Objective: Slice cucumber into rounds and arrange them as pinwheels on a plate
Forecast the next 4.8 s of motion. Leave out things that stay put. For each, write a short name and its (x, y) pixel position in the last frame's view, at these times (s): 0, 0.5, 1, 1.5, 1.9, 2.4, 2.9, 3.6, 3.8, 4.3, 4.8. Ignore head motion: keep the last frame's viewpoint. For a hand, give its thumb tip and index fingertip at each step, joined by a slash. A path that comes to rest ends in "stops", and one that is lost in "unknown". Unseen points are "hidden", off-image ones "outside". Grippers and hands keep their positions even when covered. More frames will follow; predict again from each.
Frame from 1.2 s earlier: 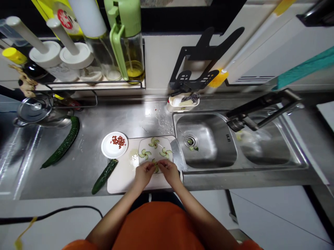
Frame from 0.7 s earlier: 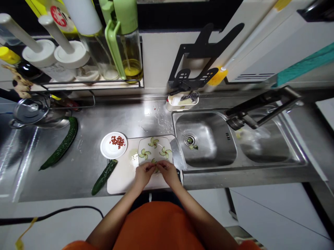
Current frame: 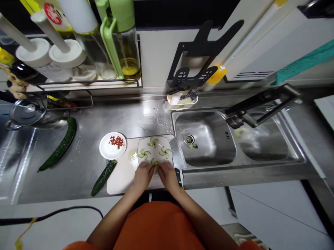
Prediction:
left hand: (153, 167)/(155, 167) (153, 167)/(154, 166) (153, 168)/(155, 167) (148, 174)/(150, 170) (144, 168)/(139, 161) (148, 168)/(150, 164) (148, 168)/(150, 165) (151, 171)/(156, 167) (152, 170)/(156, 167) (145, 169)/(143, 161) (142, 165)/(140, 162)
right hand: (160, 168)/(156, 166) (159, 169)/(154, 167) (159, 168)/(155, 167) (166, 167)/(163, 162) (169, 164)/(169, 158) (158, 162)/(157, 166) (158, 163)/(158, 166) (157, 166)/(157, 168) (157, 166)/(156, 168) (170, 164)/(167, 159) (171, 162)/(171, 154)

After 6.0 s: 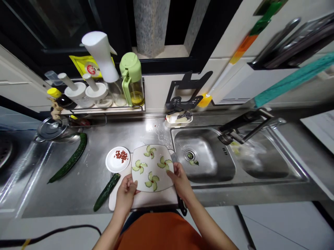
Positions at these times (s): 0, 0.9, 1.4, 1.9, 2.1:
white square plate with cucumber pinwheels: (152, 168) (148, 168) (152, 169) (172, 176) (196, 191)
small cluster of cucumber slices: (152, 181) (148, 182) (152, 183) (177, 189) (204, 204)
left hand: (139, 180)/(136, 174) (133, 181)/(132, 175) (134, 190)/(135, 183) (89, 222)/(88, 229) (110, 195)/(109, 199)
right hand: (168, 169)/(172, 168) (162, 174)/(162, 162) (166, 175)/(166, 163) (187, 176)/(183, 168) (210, 186)/(201, 178)

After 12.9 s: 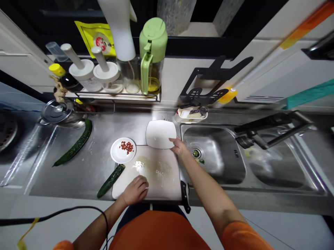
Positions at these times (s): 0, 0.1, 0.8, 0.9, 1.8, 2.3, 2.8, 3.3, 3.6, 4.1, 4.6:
shorter cucumber with cut end: (111, 181) (111, 181) (111, 181) (111, 181) (111, 181) (112, 180) (142, 177) stops
black-handled kitchen knife: (183, 181) (183, 181) (183, 181) (183, 181) (183, 181) (184, 177) (185, 175) (176, 175) (167, 175) (163, 173) (164, 183)
left hand: (146, 190)/(150, 187) (146, 190)/(149, 186) (146, 190)/(149, 186) (146, 190)/(149, 186) (130, 181)/(131, 176) (122, 176)/(118, 168) (152, 176)/(151, 167) (155, 177)/(155, 167) (154, 178)/(154, 167) (153, 178)/(157, 170) (152, 177)/(156, 173)
right hand: (168, 139)/(170, 134) (167, 139)/(169, 134) (166, 139)/(169, 137) (166, 139)/(170, 138) (174, 159)/(178, 153) (179, 180)/(184, 174) (183, 182)/(183, 174) (184, 190)/(179, 179) (173, 185)/(167, 177) (173, 186)/(164, 176) (180, 197)/(169, 185)

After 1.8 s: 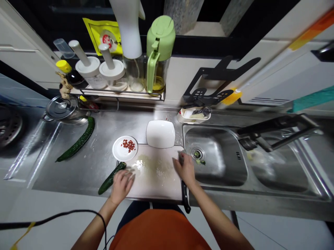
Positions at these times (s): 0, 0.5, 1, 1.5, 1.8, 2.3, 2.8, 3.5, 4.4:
shorter cucumber with cut end: (111, 178) (113, 178) (143, 175) stops
black-handled kitchen knife: (184, 183) (185, 178) (186, 175) (177, 175) (168, 174) (164, 172) (165, 182) (166, 183) (166, 180)
left hand: (131, 179)/(132, 174) (123, 174)/(119, 166) (154, 175)/(153, 166) (156, 176)/(157, 166) (155, 177)/(155, 166) (154, 176)/(158, 169) (153, 176)/(157, 172) stops
right hand: (176, 159)/(179, 153) (180, 179)/(185, 174) (184, 182)/(185, 174) (185, 190)/(180, 179) (174, 185)/(168, 176) (174, 185)/(165, 175) (180, 196)/(170, 185) (182, 197)/(171, 188) (181, 191)/(170, 187)

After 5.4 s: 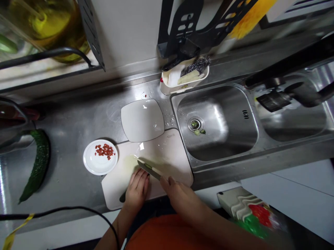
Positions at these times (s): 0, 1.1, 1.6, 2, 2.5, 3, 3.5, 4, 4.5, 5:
black-handled kitchen knife: (157, 176) (155, 172) (164, 183) (164, 183) (164, 182) (161, 180) (158, 177) (155, 174) (158, 171) (163, 183)
right hand: (174, 188)/(163, 184) (170, 182)/(160, 178) (184, 196)/(170, 189) (185, 197)/(171, 189) (184, 194)/(171, 191) (180, 191)/(168, 188) (174, 187)/(165, 186) (167, 181)/(161, 180) (172, 183)/(163, 177) (180, 195)/(170, 188)

